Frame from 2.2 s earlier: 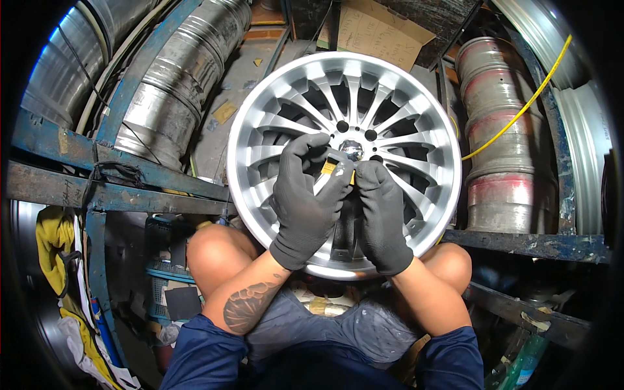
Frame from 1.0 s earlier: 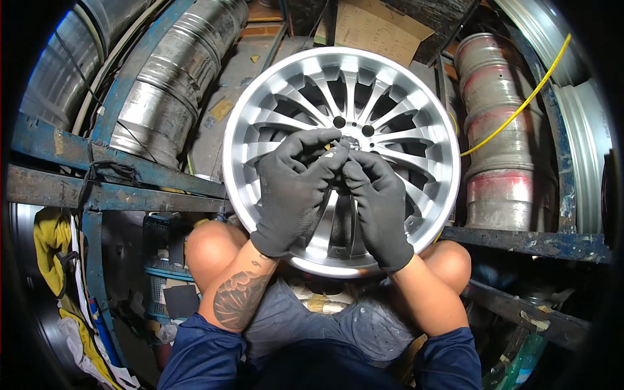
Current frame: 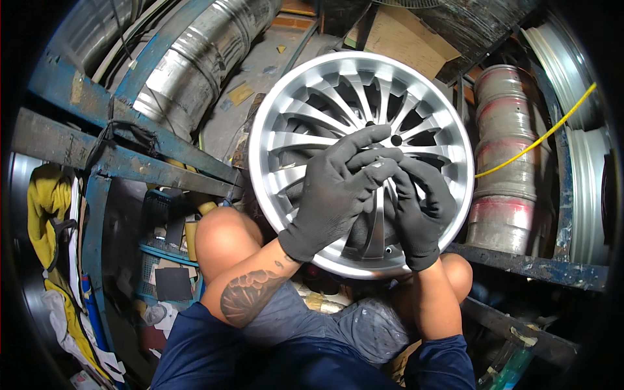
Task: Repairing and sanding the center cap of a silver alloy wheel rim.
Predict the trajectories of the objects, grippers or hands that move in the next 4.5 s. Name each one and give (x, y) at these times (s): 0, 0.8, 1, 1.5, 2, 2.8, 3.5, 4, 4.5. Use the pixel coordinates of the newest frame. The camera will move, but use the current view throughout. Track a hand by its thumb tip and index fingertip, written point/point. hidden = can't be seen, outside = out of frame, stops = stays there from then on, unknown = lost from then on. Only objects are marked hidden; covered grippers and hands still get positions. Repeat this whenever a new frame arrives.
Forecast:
small gray sandpaper piece: (388, 161) (448, 170) (449, 162) (286, 161) (284, 159) stops
left hand: (395, 162)/(384, 130) (435, 167)/(439, 164) (428, 158)/(436, 160) (442, 175)/(437, 130) (450, 199)/(439, 148) (452, 193)/(435, 154) (460, 207)/(449, 163) stops
right hand: (399, 174)/(404, 160) (470, 192)/(468, 172) (468, 187)/(473, 161) (318, 161)/(319, 153) (286, 160)/(290, 158) (284, 159)/(288, 159) (283, 159)/(286, 157) (287, 160)/(289, 158) (282, 158)/(288, 159)

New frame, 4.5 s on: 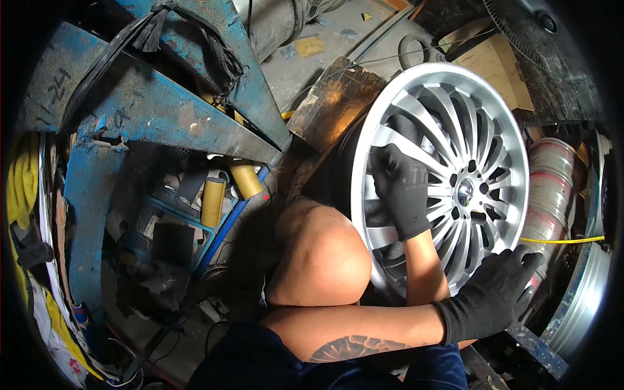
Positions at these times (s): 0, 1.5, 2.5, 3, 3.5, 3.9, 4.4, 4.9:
small gray sandpaper piece: (372, 158) (371, 159) (483, 233) (455, 220) (416, 191) (402, 158) (401, 160) (361, 142)
left hand: (522, 292)/(531, 255) (517, 301)/(526, 257) (477, 245)/(483, 220) (452, 209)/(444, 200) (400, 183)/(400, 175) (358, 148)/(359, 142) (355, 154)/(350, 143) (349, 149)/(343, 137)
right hand: (375, 158)/(380, 162) (377, 161)/(380, 163) (475, 255)/(490, 247) (463, 238)/(475, 222) (431, 213)/(434, 193) (448, 195)/(440, 187) (443, 203)/(435, 203) (444, 208)/(438, 207)

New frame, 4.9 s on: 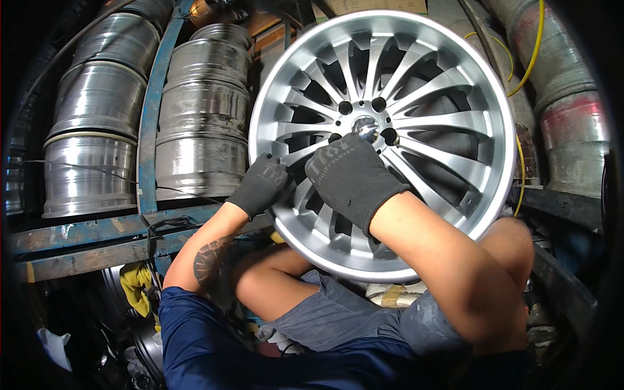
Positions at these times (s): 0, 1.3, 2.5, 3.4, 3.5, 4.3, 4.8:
small gray sandpaper piece: (294, 173) (295, 174) (296, 174) (297, 175) (295, 176) (255, 164) (282, 176)
left hand: (289, 185)/(280, 182) (289, 184)/(284, 186) (285, 183)/(282, 187) (286, 184)/(282, 187) (284, 185)/(280, 189) (247, 165)/(250, 168) (276, 177)/(278, 182)
right hand: (324, 177)/(328, 177) (323, 180)/(327, 181) (333, 174)/(336, 172) (337, 182)/(339, 178) (335, 181)/(338, 177) (323, 183)/(323, 173) (298, 190)/(295, 166)

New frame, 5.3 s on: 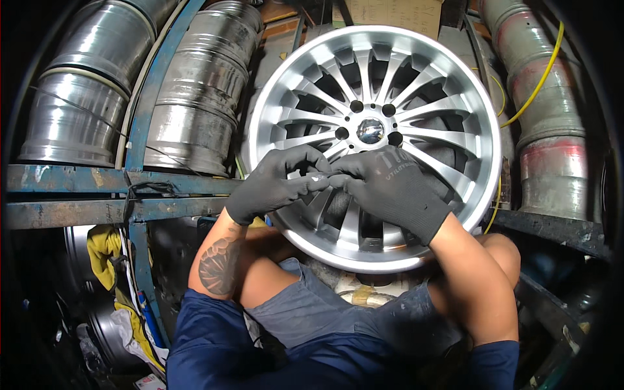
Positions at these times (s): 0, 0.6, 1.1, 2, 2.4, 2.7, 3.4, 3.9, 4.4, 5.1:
small gray sandpaper piece: (321, 176) (280, 164) (283, 165) (282, 169) (283, 172) (285, 168) (283, 167) (277, 168) (282, 170) (284, 170)
left hand: (323, 182)/(319, 171) (274, 171)/(271, 167) (274, 170)/(270, 168) (275, 174)/(268, 173) (274, 173)/(268, 174) (274, 174)/(271, 176) (274, 170)/(267, 169) (265, 173)/(268, 171) (271, 176)/(276, 170) (272, 176)/(276, 171)
right hand: (344, 180)/(340, 170) (345, 148)/(348, 143) (341, 163)/(342, 158) (340, 172)/(340, 165) (343, 172)/(342, 168) (345, 178)/(343, 169) (348, 175)/(348, 174) (345, 173)/(346, 173) (348, 176)/(350, 177) (349, 174)/(351, 176)

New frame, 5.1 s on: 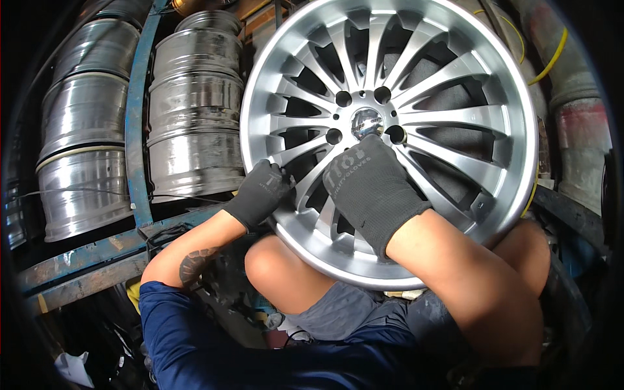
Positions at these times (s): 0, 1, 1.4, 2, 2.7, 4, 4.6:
small gray sandpaper piece: (293, 177) (292, 180) (295, 182) (266, 169) (298, 167) (289, 172) (304, 166)
left hand: (281, 187)/(285, 180) (283, 185)/(282, 184) (282, 185)/(282, 181) (261, 186)/(267, 167) (282, 177)/(281, 181) (268, 167)/(272, 155) (296, 168)/(305, 140)
right hand: (350, 184)/(355, 184) (344, 186)/(349, 183) (351, 197)/(341, 155) (270, 191)/(275, 176) (306, 170)/(312, 157) (304, 151)/(310, 146) (316, 176)/(304, 155)

